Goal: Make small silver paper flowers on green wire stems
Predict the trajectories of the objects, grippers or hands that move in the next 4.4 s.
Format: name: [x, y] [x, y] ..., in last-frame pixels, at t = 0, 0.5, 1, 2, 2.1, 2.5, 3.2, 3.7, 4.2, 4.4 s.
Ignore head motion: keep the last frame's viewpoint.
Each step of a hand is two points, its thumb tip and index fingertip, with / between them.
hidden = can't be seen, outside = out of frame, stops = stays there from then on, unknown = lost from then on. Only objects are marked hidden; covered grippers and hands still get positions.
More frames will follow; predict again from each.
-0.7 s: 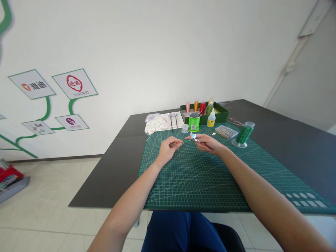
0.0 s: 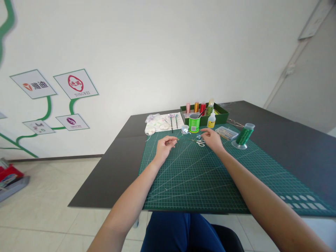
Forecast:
silver paper flower on green wire stem: [186, 132] [185, 133] [185, 133] [181, 133] [181, 133] [183, 138] [190, 146] [196, 151] [200, 152] [200, 147]
left hand: [177, 141]/[177, 140] [177, 142]/[178, 140] [177, 142]/[177, 140] [172, 142]/[175, 141] [172, 143]/[175, 141] [173, 145]/[177, 144] [178, 149]/[181, 150] [182, 152]/[185, 154] [187, 153]/[188, 154] [188, 151]/[188, 152]
right hand: [202, 136]/[200, 132] [192, 137]/[189, 133] [179, 148]/[174, 141] [180, 148]/[175, 148] [180, 148]/[175, 148] [183, 144]/[179, 145] [193, 133]/[189, 133] [195, 131]/[192, 131] [194, 133]/[190, 132] [193, 135]/[189, 134]

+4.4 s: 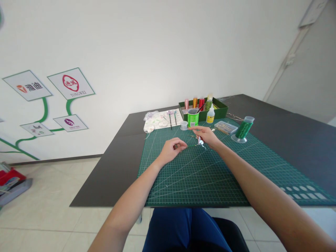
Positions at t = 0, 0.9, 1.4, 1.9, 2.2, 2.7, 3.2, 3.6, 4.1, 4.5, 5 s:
silver paper flower on green wire stem: [200, 143] [187, 129] [185, 129] [184, 128] [177, 124] [173, 121] [183, 135] [189, 142] [195, 147] [197, 150] [199, 150]
left hand: [187, 147]/[187, 148] [181, 140]/[180, 135] [180, 139]/[180, 137] [177, 138]/[177, 136] [172, 135]/[172, 132] [167, 135]/[168, 132] [174, 142]/[176, 141] [178, 147]/[182, 147] [181, 149]/[185, 150] [184, 150]/[187, 152] [187, 150]/[187, 153]
right hand: [192, 131]/[187, 131] [189, 136]/[186, 137] [189, 138]/[185, 138] [189, 138]/[185, 138] [188, 141]/[185, 142] [187, 149]/[182, 151] [188, 150]/[180, 152] [189, 144]/[179, 143] [190, 139]/[181, 135] [191, 137]/[182, 133] [192, 138]/[183, 135]

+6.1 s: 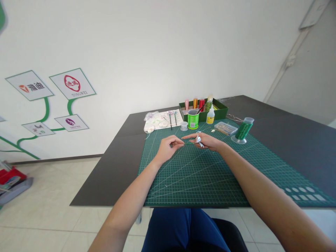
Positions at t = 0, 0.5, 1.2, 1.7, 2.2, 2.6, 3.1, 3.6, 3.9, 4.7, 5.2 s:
silver paper flower on green wire stem: [197, 140] [196, 138] [190, 132] [183, 126] [177, 121] [171, 120] [168, 120] [166, 120] [173, 121] [188, 133] [184, 131]
left hand: [184, 144]/[184, 145] [183, 143]/[183, 141] [180, 140]/[181, 140] [176, 137]/[175, 135] [171, 135]/[170, 133] [169, 134]/[167, 131] [167, 133]/[166, 131] [165, 133]/[164, 131] [168, 134]/[167, 132] [179, 141]/[181, 141] [177, 140]/[179, 138]
right hand: [189, 141]/[182, 139] [189, 145]/[181, 141] [189, 144]/[181, 141] [190, 140]/[183, 137] [193, 136]/[185, 132] [194, 133]/[189, 132] [195, 132]/[192, 130] [199, 130]/[196, 129] [202, 130]/[198, 126] [177, 151]/[172, 133] [175, 146]/[172, 143]

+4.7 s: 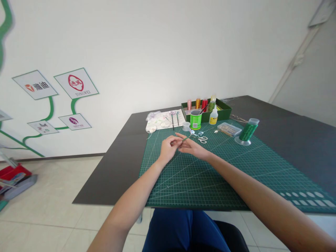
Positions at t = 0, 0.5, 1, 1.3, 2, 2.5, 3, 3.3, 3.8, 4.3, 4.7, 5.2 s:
silver paper flower on green wire stem: [191, 134] [187, 131] [185, 128] [183, 129] [185, 133] [190, 140] [197, 146] [195, 145] [189, 137] [191, 141] [199, 148] [198, 142]
left hand: [181, 142]/[183, 141] [179, 140]/[181, 139] [176, 138]/[177, 137] [176, 138]/[176, 137] [174, 142]/[179, 140] [178, 144]/[182, 144] [182, 147]/[186, 149] [181, 146]/[185, 148] [176, 143]/[180, 143] [177, 144]/[182, 145] [183, 147]/[187, 150] [183, 144]/[186, 146]
right hand: [179, 151]/[174, 133] [177, 146]/[174, 143] [181, 142]/[175, 140] [182, 144]/[175, 141] [182, 144]/[174, 144] [184, 141]/[179, 142] [190, 136]/[183, 136] [191, 135]/[184, 134] [188, 139]/[179, 135] [191, 138]/[181, 135] [195, 132]/[187, 130] [194, 134]/[188, 133]

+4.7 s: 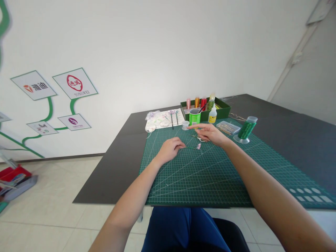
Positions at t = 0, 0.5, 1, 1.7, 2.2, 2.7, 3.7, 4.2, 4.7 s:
silver paper flower on green wire stem: [198, 146] [197, 140] [185, 128] [182, 127] [184, 128] [190, 134] [193, 139] [192, 134] [188, 131]
left hand: [182, 146]/[186, 148] [182, 142]/[185, 145] [174, 136]/[177, 137] [170, 136]/[174, 134] [172, 137]/[176, 136] [176, 139]/[181, 139] [179, 140]/[184, 141] [178, 138]/[183, 139] [175, 137]/[180, 137]
right hand: [194, 130]/[186, 129] [193, 133]/[187, 132] [188, 142]/[183, 142] [190, 146]/[186, 149] [195, 142]/[191, 146] [199, 134]/[192, 135] [194, 134]/[186, 129] [193, 141]/[184, 135] [191, 145]/[183, 143]

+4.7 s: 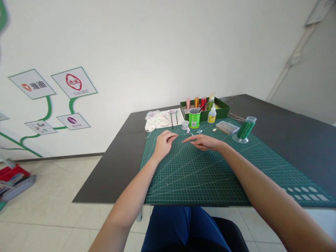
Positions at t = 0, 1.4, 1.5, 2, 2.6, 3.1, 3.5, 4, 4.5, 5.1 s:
silver paper flower on green wire stem: [187, 130] [187, 133] [188, 133] [190, 138] [192, 139] [193, 141] stops
left hand: [175, 136]/[179, 136] [175, 139]/[180, 139] [175, 139]/[180, 139] [177, 140]/[181, 141] [179, 141]/[183, 142] [179, 142]/[183, 143] stops
right hand: [190, 144]/[182, 143] [194, 141]/[185, 143] [194, 141]/[185, 142] [193, 139]/[182, 135] stops

